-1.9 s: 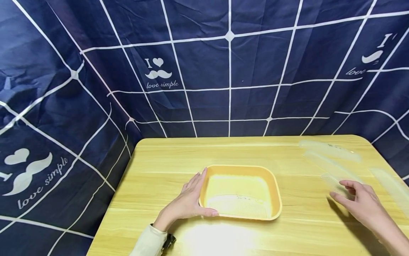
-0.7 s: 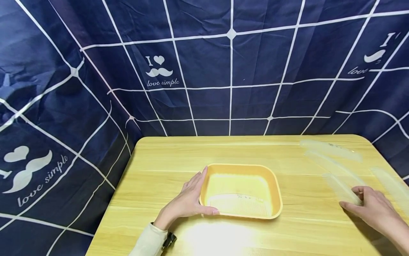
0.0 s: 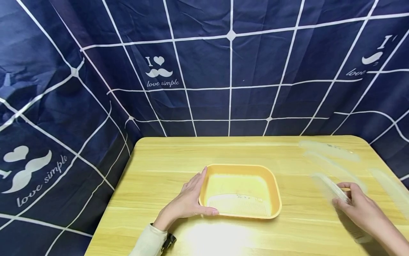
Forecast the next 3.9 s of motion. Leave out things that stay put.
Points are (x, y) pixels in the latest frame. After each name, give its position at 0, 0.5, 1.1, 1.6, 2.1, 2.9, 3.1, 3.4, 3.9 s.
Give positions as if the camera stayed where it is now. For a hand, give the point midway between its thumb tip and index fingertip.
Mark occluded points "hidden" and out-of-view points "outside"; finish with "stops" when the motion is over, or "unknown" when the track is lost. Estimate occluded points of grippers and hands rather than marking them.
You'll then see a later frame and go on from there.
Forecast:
translucent white comb: (339, 198) (326, 196) (315, 190) (304, 188) (289, 186) (269, 182) (265, 181) (259, 180) (249, 182)
right hand: (344, 191) (335, 185) (324, 180) (313, 178) (297, 175) (274, 171) (270, 171) (265, 169) (254, 172)

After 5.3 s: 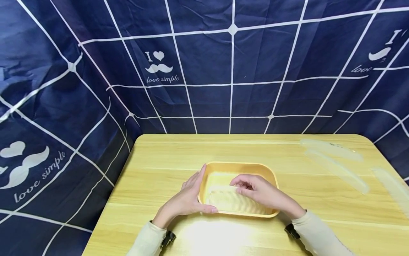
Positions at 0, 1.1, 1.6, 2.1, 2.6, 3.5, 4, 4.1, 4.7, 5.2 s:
right hand: (241, 190) (242, 190) (249, 176) (255, 172) (275, 167) (307, 164) (319, 164) (321, 165) (334, 166) (338, 169)

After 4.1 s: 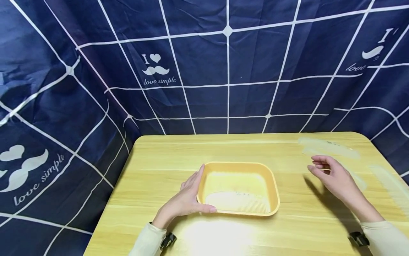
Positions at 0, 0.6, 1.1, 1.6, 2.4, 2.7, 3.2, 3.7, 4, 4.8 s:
translucent white comb: (338, 164) (338, 164) (338, 164) (338, 164) (333, 165) (331, 167) (328, 166) (321, 173) (316, 173) (303, 167)
right hand: (318, 163) (331, 165) (335, 167) (339, 167) (348, 167) (342, 173) (338, 175) (331, 172) (326, 173) (317, 167)

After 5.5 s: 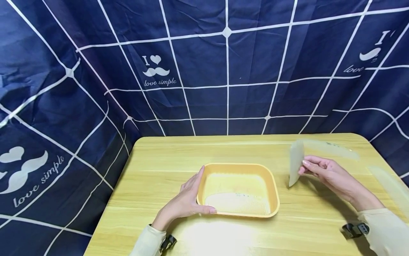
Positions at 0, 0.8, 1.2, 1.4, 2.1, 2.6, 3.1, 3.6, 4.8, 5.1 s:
translucent white comb: (296, 161) (303, 178) (293, 178) (286, 181) (265, 180) (253, 183) (242, 187) (239, 199) stops
right hand: (310, 165) (306, 164) (296, 166) (289, 165) (268, 169) (255, 172) (243, 178) (239, 189) (248, 177) (259, 168)

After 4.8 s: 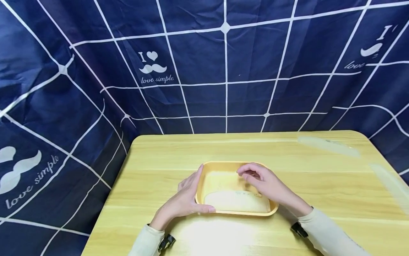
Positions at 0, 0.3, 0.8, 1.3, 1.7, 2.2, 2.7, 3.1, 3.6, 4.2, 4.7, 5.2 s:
translucent white comb: (330, 146) (330, 146) (330, 146) (330, 146) (330, 146) (330, 146) (330, 146) (330, 146) (327, 145) (321, 150) (315, 158) (301, 158)
right hand: (247, 175) (257, 167) (275, 158) (296, 151) (311, 148) (323, 148) (335, 144) (340, 144) (338, 146) (332, 153) (325, 155) (316, 156)

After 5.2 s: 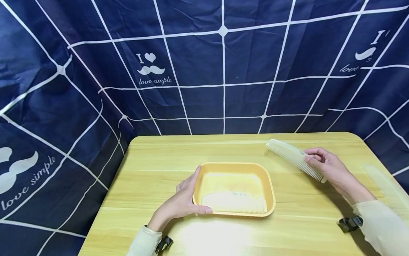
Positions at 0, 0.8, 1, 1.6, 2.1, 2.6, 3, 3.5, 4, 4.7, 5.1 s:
translucent white comb: (297, 159) (274, 167) (269, 169) (251, 178) (240, 183) (234, 197) (233, 200) stops
right hand: (312, 157) (289, 164) (283, 166) (265, 173) (251, 179) (243, 188) (243, 193) (244, 195) (257, 178) (285, 168) (311, 167)

